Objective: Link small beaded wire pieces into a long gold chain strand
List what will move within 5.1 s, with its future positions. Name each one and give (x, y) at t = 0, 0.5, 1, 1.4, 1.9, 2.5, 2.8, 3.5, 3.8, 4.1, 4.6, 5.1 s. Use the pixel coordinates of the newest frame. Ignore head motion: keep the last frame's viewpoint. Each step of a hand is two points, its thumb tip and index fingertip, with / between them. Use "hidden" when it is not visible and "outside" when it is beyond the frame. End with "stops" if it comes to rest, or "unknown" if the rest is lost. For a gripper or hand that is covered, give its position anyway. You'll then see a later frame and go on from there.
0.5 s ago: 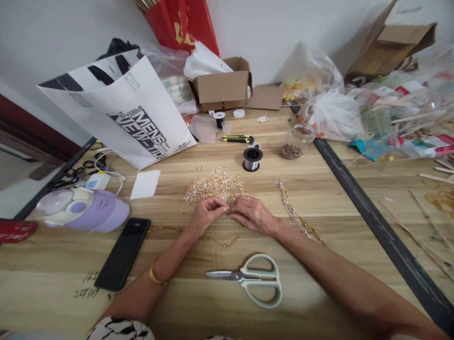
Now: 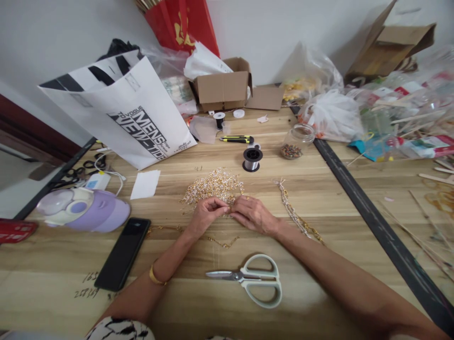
left hand: (230, 210)/(228, 209) (231, 210)/(229, 209) (227, 205)/(225, 205) (230, 209)/(229, 210) (229, 210)/(230, 210) (228, 210)/(229, 212) (231, 211)/(231, 214) (228, 208)/(228, 211) (230, 210)/(230, 214) (225, 204)/(228, 204) (231, 210)/(231, 213) (220, 201)/(221, 207)
right hand: (232, 216)/(230, 216) (233, 214)/(232, 215) (233, 211)/(236, 211) (233, 211)/(231, 210) (234, 212)/(232, 212) (234, 212)/(231, 211) (237, 206)/(234, 207) (234, 213)/(230, 208) (234, 213)/(231, 212) (239, 206)/(236, 207) stops

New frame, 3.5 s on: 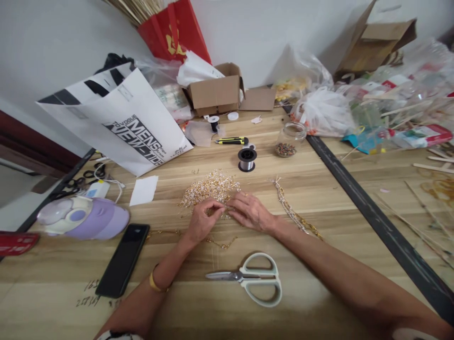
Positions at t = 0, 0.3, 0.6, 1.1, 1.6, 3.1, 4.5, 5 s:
left hand: (224, 208)/(224, 211) (226, 210)/(226, 214) (221, 205)/(224, 204) (227, 210)/(227, 213) (216, 202)/(217, 208) (222, 216)/(220, 219) (217, 209)/(218, 213) (217, 208)/(217, 211)
right hand: (230, 213)/(226, 208) (230, 213)/(228, 212) (235, 206)/(232, 207) (232, 211)/(230, 212) (233, 208)/(231, 209) stops

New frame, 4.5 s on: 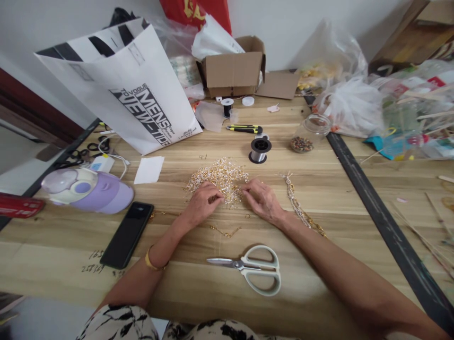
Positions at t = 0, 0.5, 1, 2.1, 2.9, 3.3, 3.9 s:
left hand: (224, 198)/(224, 201) (224, 197)/(223, 199) (232, 200)/(230, 204) (231, 197)/(228, 199) (174, 169)/(172, 169) (166, 170)/(167, 166) (163, 174)/(168, 167)
right hand: (244, 193)/(242, 193) (243, 195)/(240, 194) (238, 202)/(236, 201) (238, 200)/(236, 201) (240, 198)/(236, 198) stops

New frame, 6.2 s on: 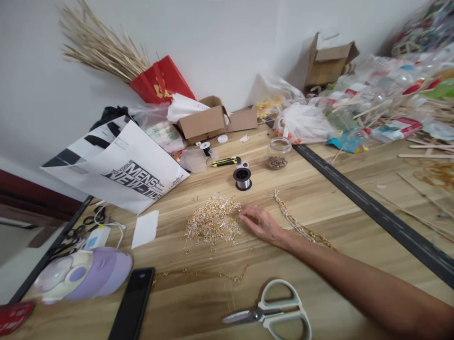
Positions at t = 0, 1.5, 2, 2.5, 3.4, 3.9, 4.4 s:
right hand: (241, 218)/(239, 223) (247, 206)/(244, 210) (250, 208)/(246, 206) (251, 208)/(249, 208) (243, 234)/(250, 233) (244, 232)/(248, 231) (244, 230)/(248, 230)

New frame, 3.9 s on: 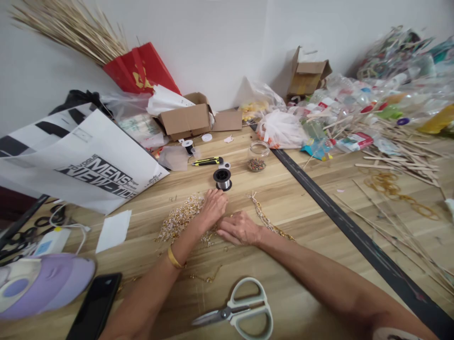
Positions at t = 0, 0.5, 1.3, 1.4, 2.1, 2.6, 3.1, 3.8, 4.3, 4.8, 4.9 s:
left hand: (226, 200)/(226, 204) (225, 204)/(225, 205) (214, 196)/(215, 200) (214, 198)/(215, 201) (216, 203)/(217, 206) (217, 203)/(217, 206) (217, 209)/(217, 212) (217, 215)/(219, 209) (215, 212)/(215, 214) (220, 193)/(218, 185) (223, 191)/(219, 181)
right hand: (218, 233)/(223, 232) (218, 231)/(223, 231) (219, 228)/(225, 229) (219, 228)/(225, 229) (219, 228)/(225, 229) (225, 211)/(217, 202) (224, 212)/(220, 214) (224, 214)/(221, 215) (222, 216)/(220, 217) (219, 225)/(219, 226) (219, 227)/(219, 228)

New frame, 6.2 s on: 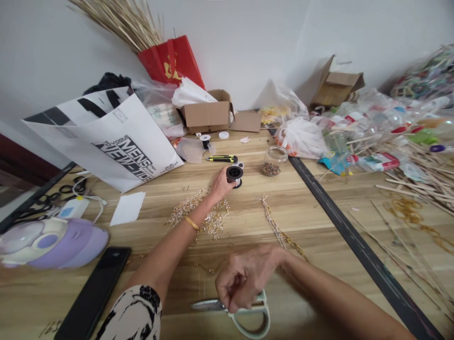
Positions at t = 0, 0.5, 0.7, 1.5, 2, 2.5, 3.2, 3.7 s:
thin gold beaded chain strand: (195, 263) (195, 263) (195, 263) (195, 263) (161, 259) stops
left hand: (237, 183)/(233, 167) (233, 184)/(228, 167) (221, 192)/(220, 180) (222, 266)/(221, 267) (224, 261)/(222, 265) (222, 254)/(223, 258) (224, 251)/(223, 254) (226, 253)/(223, 254)
right hand: (237, 325)/(234, 313) (235, 290)/(237, 296) (234, 259)/(233, 266) (232, 249)/(233, 252) (229, 248)/(231, 250) (228, 249)/(230, 250) (225, 255)/(225, 255) (225, 256)/(228, 257)

